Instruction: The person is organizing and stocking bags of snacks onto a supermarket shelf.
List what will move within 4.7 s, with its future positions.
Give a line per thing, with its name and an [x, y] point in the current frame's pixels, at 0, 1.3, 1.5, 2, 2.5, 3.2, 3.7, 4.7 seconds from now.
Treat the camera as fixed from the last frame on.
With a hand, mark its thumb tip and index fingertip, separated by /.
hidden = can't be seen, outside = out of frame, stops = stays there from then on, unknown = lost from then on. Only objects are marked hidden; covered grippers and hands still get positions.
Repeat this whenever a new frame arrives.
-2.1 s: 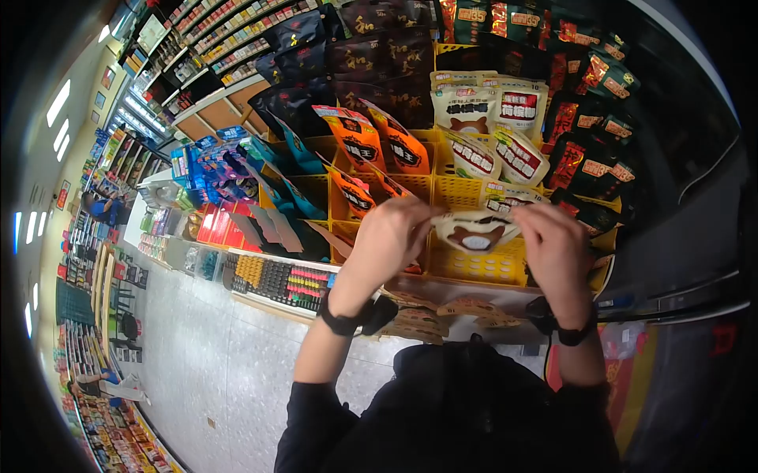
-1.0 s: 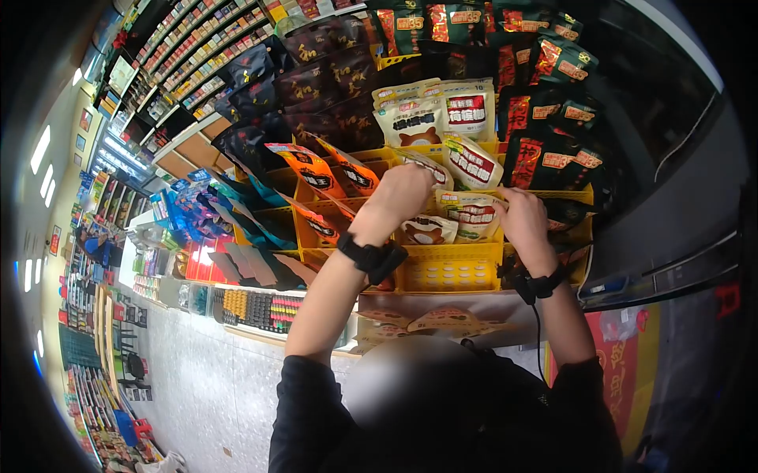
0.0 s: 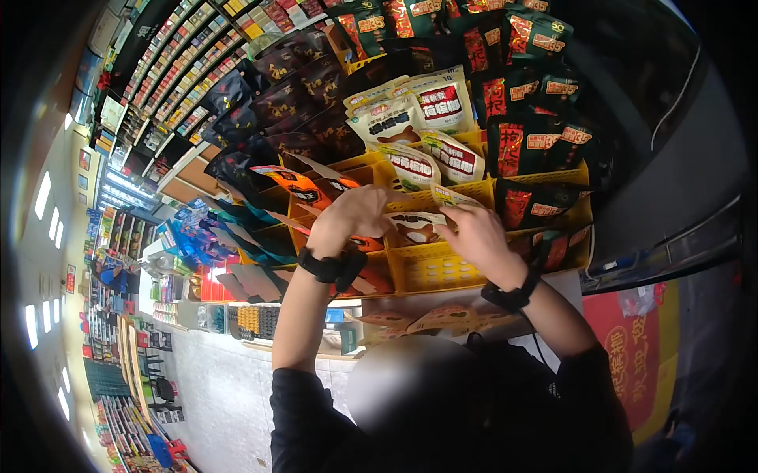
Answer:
cream snack pouch with brown picture: [415, 226] [417, 220] [417, 220] [417, 220] [417, 220] [417, 220] [417, 220] [439, 210]
cream snack pouch with red label: [456, 199] [456, 199] [456, 199] [456, 199] [456, 199] [456, 199] [467, 216] [474, 206]
cream snack pouch with red label: hidden [479, 325] [490, 332] [451, 253] [411, 217] [406, 233] [421, 233] [421, 233]
left hand: [387, 210]/[398, 200] [459, 343]/[455, 330] [469, 346]/[467, 330] [365, 273]/[386, 260] [375, 223]/[399, 225] [381, 228]/[402, 231] [432, 190]/[436, 184] [394, 187]/[392, 189]
right hand: [446, 219]/[447, 210] [501, 323]/[500, 316] [515, 318]/[514, 319] [508, 243]/[509, 234] [439, 208]/[441, 206] [425, 227]/[427, 227] [488, 215]/[490, 212] [459, 214]/[465, 220]

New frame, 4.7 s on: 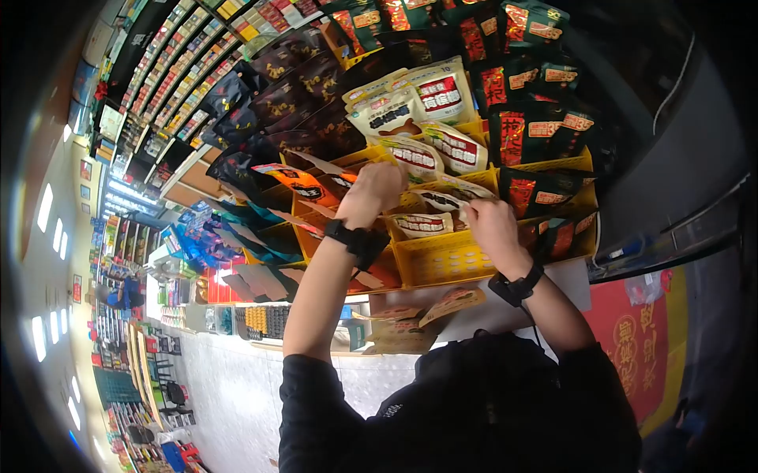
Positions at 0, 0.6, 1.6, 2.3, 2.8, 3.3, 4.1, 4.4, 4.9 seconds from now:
cream snack pouch with red label: [451, 304] [451, 304] [451, 304] [449, 304] [470, 290] [466, 263] [439, 282] stops
left hand: [394, 181]/[392, 183] [369, 210]/[371, 209] [364, 196]/[378, 188] [434, 333]/[431, 318] [432, 318]/[428, 305] [486, 276]/[468, 255] [464, 299]/[458, 279] [343, 319]/[349, 316] [332, 316]/[342, 304]
right hand: [461, 205]/[467, 211] [448, 229]/[451, 208] [464, 226]/[464, 221] [479, 306]/[476, 285] [506, 287]/[502, 278] [506, 268]/[504, 256] [496, 287]/[497, 278] [425, 313]/[423, 304] [415, 306]/[410, 300]

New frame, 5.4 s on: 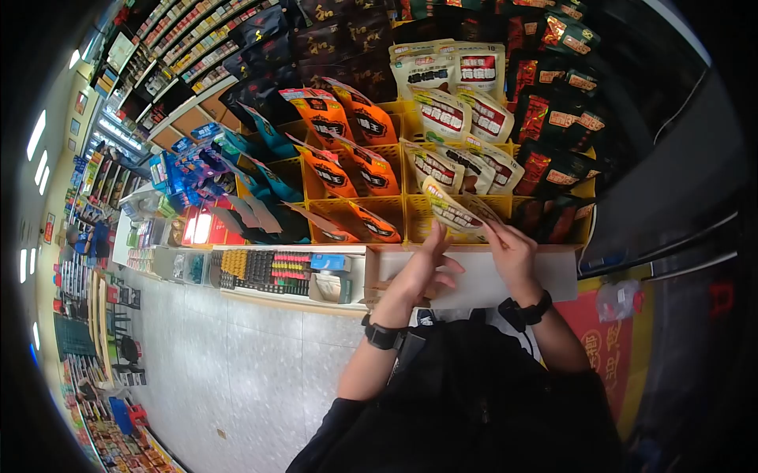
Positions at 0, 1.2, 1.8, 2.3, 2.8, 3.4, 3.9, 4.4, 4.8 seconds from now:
cream snack pouch with red label: [455, 210] [483, 215] stops
cream snack pouch with red label: [398, 283] [398, 283] [398, 283] [395, 282] [419, 255] [435, 222] stops
left hand: [433, 217]/[440, 225] [455, 176]/[453, 187] [377, 242]/[383, 239] [360, 280]/[360, 268] [379, 259]/[372, 253] [402, 193]/[402, 190] [401, 200]/[400, 192] [358, 301]/[354, 289] [371, 302]/[370, 292]
right hand: [489, 227]/[488, 216] [496, 237]/[498, 233] [454, 276]/[451, 262] [433, 280]/[429, 274] [468, 249]/[457, 241] [466, 233]/[465, 225] [464, 248]/[465, 238] [434, 293]/[426, 284] [433, 301]/[425, 298]

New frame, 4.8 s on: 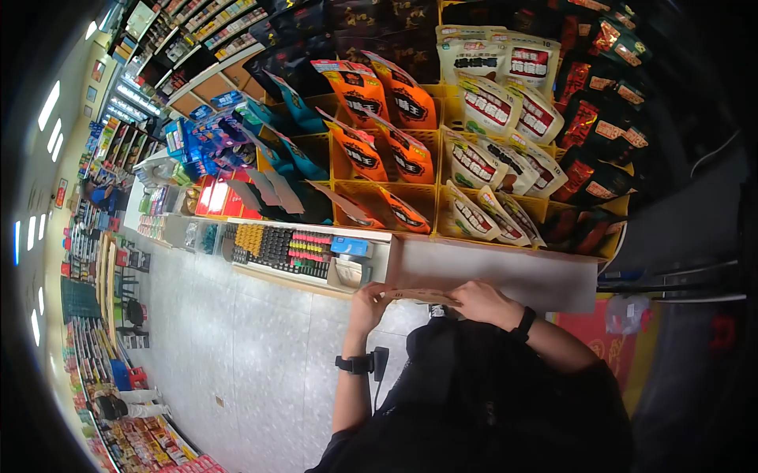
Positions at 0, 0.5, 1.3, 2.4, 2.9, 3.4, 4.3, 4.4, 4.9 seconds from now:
cream snack pouch with red label: [418, 296] [486, 227] [478, 210] hidden [482, 218] stops
left hand: [393, 294]/[392, 283] [442, 210]/[451, 203] [450, 202]/[451, 204] [529, 194]/[526, 194] [498, 183]/[497, 184] [498, 186]/[497, 185] [479, 184]/[474, 186] [482, 188]/[476, 190] [451, 177]/[448, 182]
right hand: [457, 301]/[449, 296] [507, 253]/[505, 236] [478, 241]/[484, 243] [533, 245]/[535, 237] [526, 253]/[534, 248] [534, 240]/[532, 242] [506, 235]/[508, 239] [505, 238]/[507, 242] [491, 248]/[498, 248]

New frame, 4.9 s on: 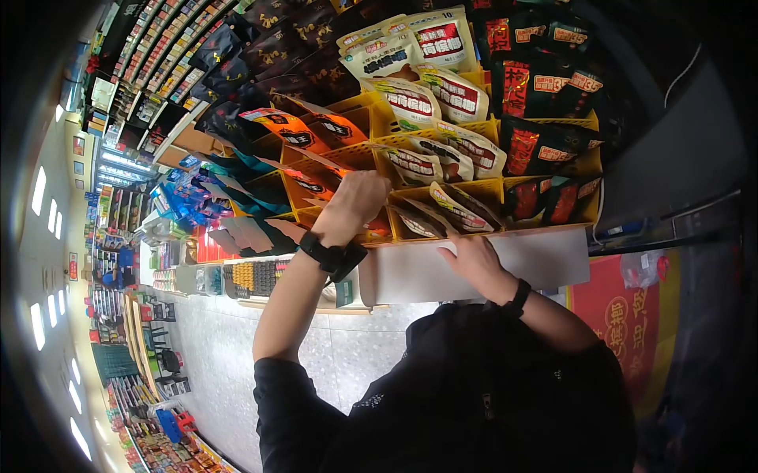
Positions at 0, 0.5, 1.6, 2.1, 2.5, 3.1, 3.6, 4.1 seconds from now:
dark green and red snack pouch: [568, 199] [568, 199] [573, 198] [588, 216] [493, 283] [389, 269] [390, 259] [390, 259]
left hand: [381, 188]/[380, 192] [385, 198]/[382, 201] [562, 206]/[546, 195] [555, 237]/[559, 228] [446, 292]/[447, 284] [360, 282]/[355, 278] [382, 295]/[357, 287] [537, 234]/[510, 208]
right hand: [443, 245]/[452, 242] [442, 241]/[445, 243] [589, 199]/[604, 179] [599, 221]/[609, 198] [538, 273]/[534, 259] [426, 260]/[424, 249] [506, 256]/[506, 249] [567, 197]/[577, 179]

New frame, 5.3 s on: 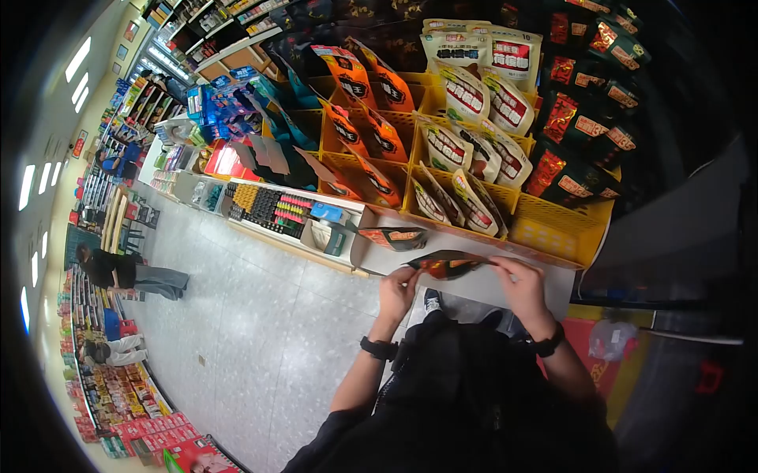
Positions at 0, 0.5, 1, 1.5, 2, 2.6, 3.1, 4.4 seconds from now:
dark green and red snack pouch: [449, 265] [391, 254] stops
dark green and red snack pouch: [565, 180] [565, 180] [565, 180] [565, 180] [566, 180] [599, 182] [574, 237] [483, 250]
left hand: [425, 271]/[422, 272] [372, 262]/[370, 260] [381, 271]/[368, 264] [475, 296]/[466, 295] [556, 261]/[552, 262] [548, 197]/[535, 176] [529, 244]/[522, 217] [504, 278]/[503, 273]
right hand: [505, 264]/[503, 255] [431, 249]/[427, 241] [435, 254]/[434, 241] [575, 228]/[583, 219] [577, 198]/[577, 197] [617, 203]/[611, 208] [594, 254]/[587, 263] [569, 250]/[587, 238]

